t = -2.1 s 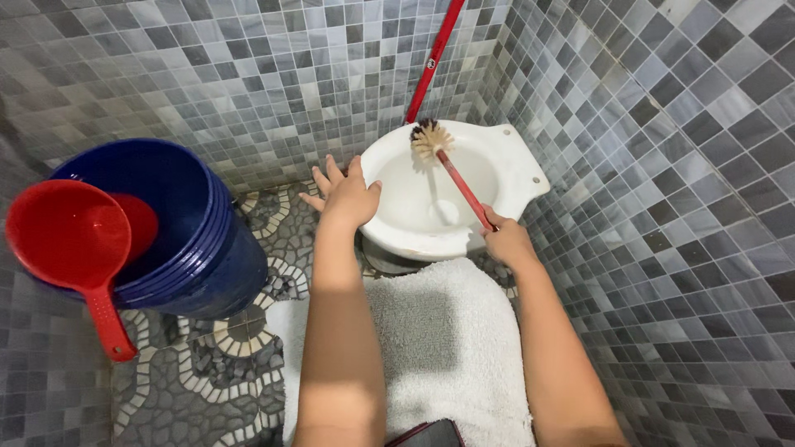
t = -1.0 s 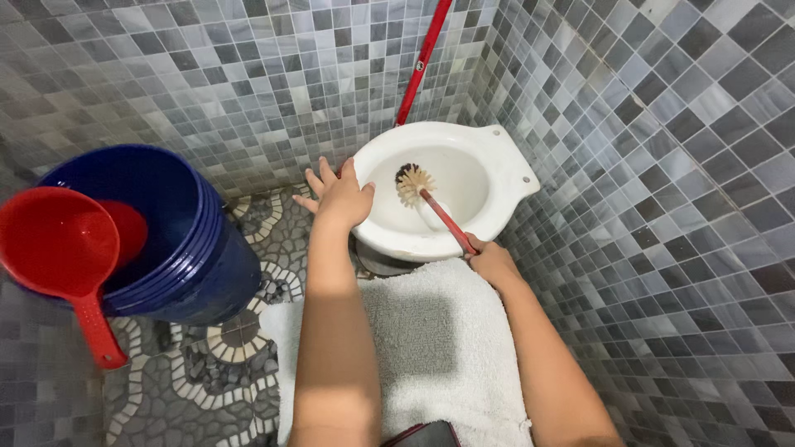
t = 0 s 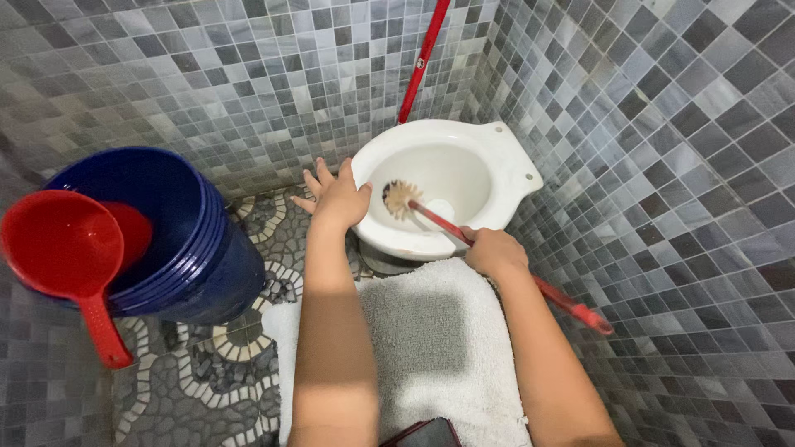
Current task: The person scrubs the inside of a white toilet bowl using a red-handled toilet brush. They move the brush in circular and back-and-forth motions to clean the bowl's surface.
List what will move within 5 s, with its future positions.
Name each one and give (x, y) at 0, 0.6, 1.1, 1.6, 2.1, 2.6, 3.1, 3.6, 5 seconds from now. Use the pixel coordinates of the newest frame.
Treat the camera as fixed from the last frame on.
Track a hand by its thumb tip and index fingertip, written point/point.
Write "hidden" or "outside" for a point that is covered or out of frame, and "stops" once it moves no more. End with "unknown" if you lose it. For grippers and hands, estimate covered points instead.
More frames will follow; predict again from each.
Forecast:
red-handled toilet brush: (472, 241) (475, 234) (489, 235) (477, 240) (485, 232) (471, 226) (477, 224) (498, 239) (492, 230)
right hand: (468, 261)/(465, 230) (479, 247)/(472, 225) (490, 239)/(482, 227) (473, 246)/(457, 232) (486, 235)/(474, 223) (469, 224)/(465, 222) (476, 222)/(469, 220) (491, 238)/(487, 233) (491, 234)/(489, 227)

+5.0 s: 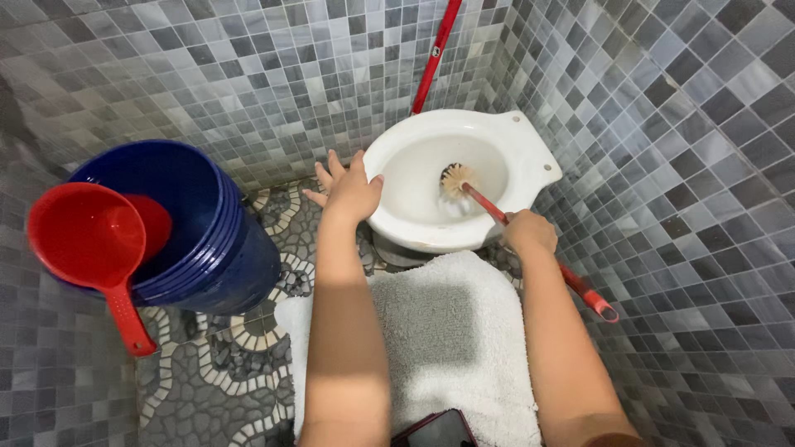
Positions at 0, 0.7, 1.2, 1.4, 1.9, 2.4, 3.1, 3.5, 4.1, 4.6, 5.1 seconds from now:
red-handled toilet brush: (509, 223) (504, 213) (507, 213) (491, 218) (488, 219) (507, 200) (545, 129) (545, 154) (551, 140) (514, 172) (548, 156)
left hand: (380, 178)/(359, 152) (381, 179)/(360, 153) (380, 179)/(358, 153) (381, 179)/(359, 154) (385, 179)/(363, 154) (383, 179)/(363, 154) (391, 183)/(368, 158) (406, 183)/(383, 154) (409, 181)/(387, 157) (399, 182)/(376, 155) (400, 180)/(379, 155)
right hand: (508, 227)/(506, 220) (504, 219)/(498, 204) (503, 219)/(501, 207) (483, 222)/(482, 216) (488, 227)/(481, 216) (495, 206)/(492, 201) (548, 138)/(551, 133) (529, 167)/(529, 164) (545, 152)/(547, 151) (501, 184)/(498, 182) (544, 167)/(540, 166)

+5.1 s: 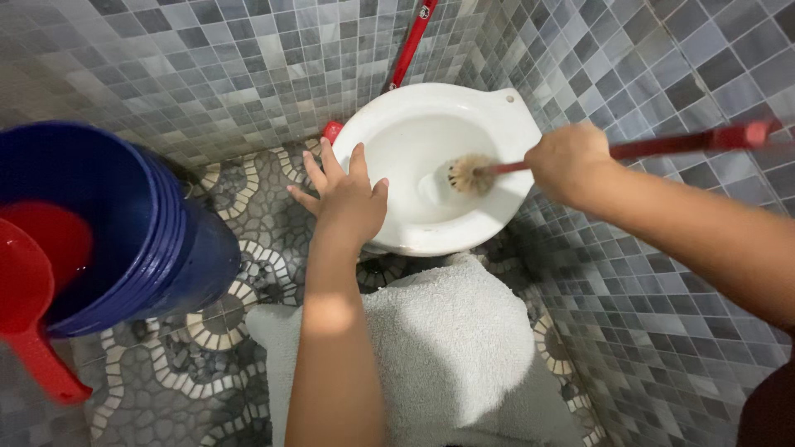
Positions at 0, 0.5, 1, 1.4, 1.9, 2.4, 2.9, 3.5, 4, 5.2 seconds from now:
red-handled toilet brush: (556, 159) (559, 186) (560, 199) (559, 163) (507, 196) (530, 158) (544, 194) (515, 212) (505, 213) (457, 107)
right hand: (551, 173)/(544, 168) (552, 198)/(539, 189) (553, 208)/(539, 203) (556, 176)/(537, 168) (495, 203)/(487, 189) (517, 168)/(511, 162) (534, 198)/(526, 192) (506, 218)/(504, 207) (502, 225)/(493, 198) (457, 141)/(462, 129)

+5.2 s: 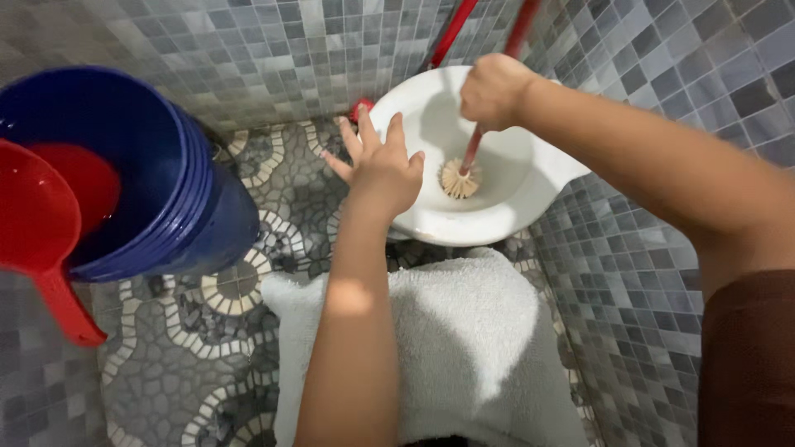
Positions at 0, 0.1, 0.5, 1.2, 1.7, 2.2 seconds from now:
red-handled toilet brush: (489, 97) (471, 96) (449, 113) (403, 140) (486, 81) (535, 119)
left hand: (420, 158)/(394, 117) (420, 156)/(393, 113) (427, 130)/(385, 84) (356, 87)/(357, 94) (381, 103)/(366, 90) (392, 111)/(376, 95)
right hand: (486, 132)/(492, 120) (465, 133)/(470, 122) (440, 142)/(446, 138) (387, 145)/(399, 121) (489, 10)/outside (556, 80)/(553, 78)

